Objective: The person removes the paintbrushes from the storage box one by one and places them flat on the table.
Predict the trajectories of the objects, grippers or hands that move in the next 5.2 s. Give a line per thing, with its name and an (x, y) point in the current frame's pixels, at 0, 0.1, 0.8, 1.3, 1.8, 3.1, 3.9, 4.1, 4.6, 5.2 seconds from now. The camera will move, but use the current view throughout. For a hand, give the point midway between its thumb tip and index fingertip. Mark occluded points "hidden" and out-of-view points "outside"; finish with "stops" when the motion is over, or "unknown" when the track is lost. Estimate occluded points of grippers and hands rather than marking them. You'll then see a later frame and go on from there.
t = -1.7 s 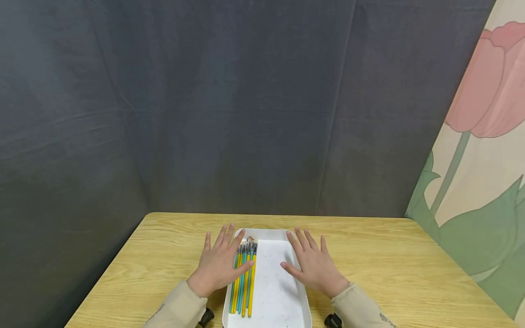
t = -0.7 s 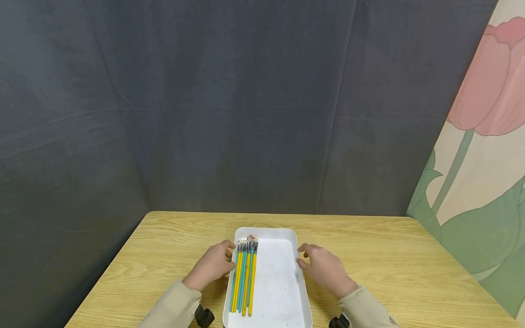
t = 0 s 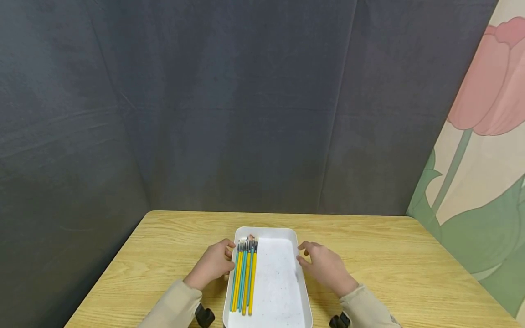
yellow paintbrush with pale bristles: (253, 277) (253, 277) (253, 277) (253, 277) (253, 277) (253, 276) (256, 276) (257, 270) (273, 261) (312, 257)
right hand: (303, 255) (303, 253) (283, 241) (268, 248) (261, 257) (259, 259) (260, 257) (262, 253) (277, 239) (314, 238)

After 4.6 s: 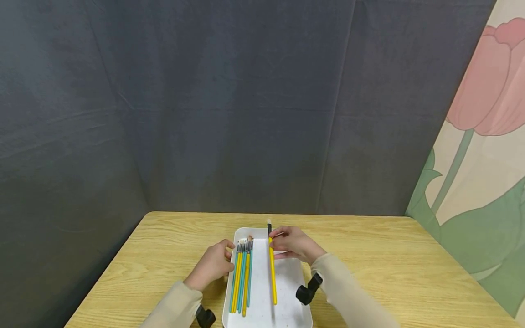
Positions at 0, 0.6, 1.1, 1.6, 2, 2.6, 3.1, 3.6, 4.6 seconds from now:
yellow paintbrush with pale bristles: (272, 262) (311, 258) (312, 272) (310, 276) (310, 276) (310, 276) (310, 277) (310, 277) (309, 268)
right hand: (276, 240) (313, 239) (314, 254) (312, 259) (310, 260) (310, 260) (310, 260) (311, 259) (297, 238)

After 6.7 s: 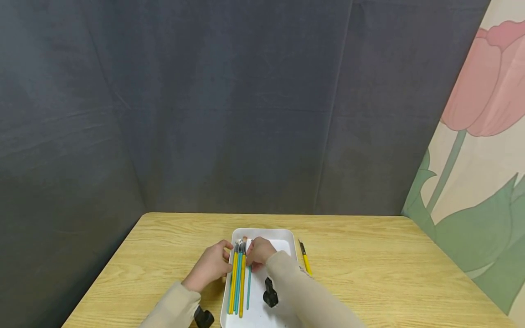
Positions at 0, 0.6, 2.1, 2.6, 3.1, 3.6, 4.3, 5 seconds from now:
thin teal paintbrush: (249, 275) (255, 273) (306, 263) (319, 273) stops
right hand: (254, 262) (257, 258) (307, 248) (319, 256) (321, 260) (318, 262) stops

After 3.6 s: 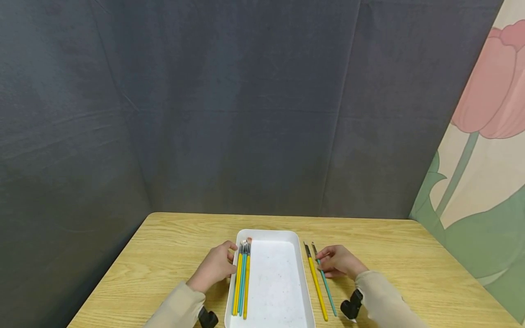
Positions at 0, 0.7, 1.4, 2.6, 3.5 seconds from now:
right hand: (323, 265) (322, 264) (322, 264) (284, 249) (253, 256)

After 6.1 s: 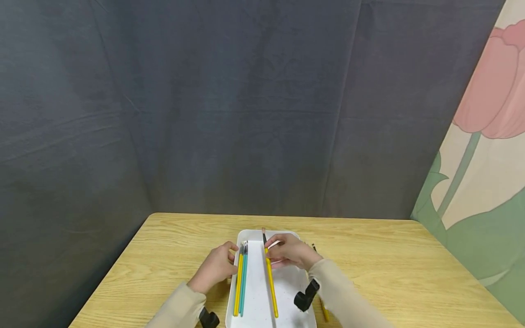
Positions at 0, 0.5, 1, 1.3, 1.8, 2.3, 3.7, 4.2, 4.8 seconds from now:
yellow paintbrush with brown bristles: (270, 272) (292, 280) (320, 273) (327, 273) (329, 277) (327, 280) (327, 279) (326, 279) (329, 298)
right hand: (271, 252) (297, 249) (322, 246) (329, 250) (332, 258) (330, 261) (328, 262) (329, 260) (313, 251)

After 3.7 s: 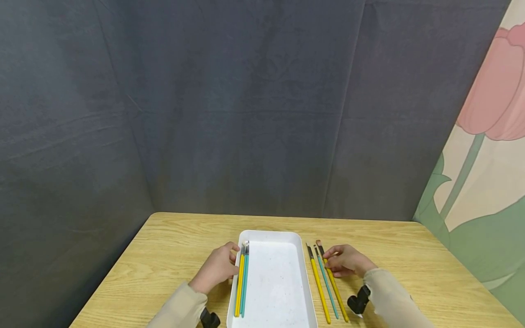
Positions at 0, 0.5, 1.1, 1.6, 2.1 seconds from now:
yellow paintbrush with brown bristles: (332, 280) (332, 279) (338, 297) stops
right hand: (330, 263) (331, 262) (316, 252) (285, 250) (259, 257)

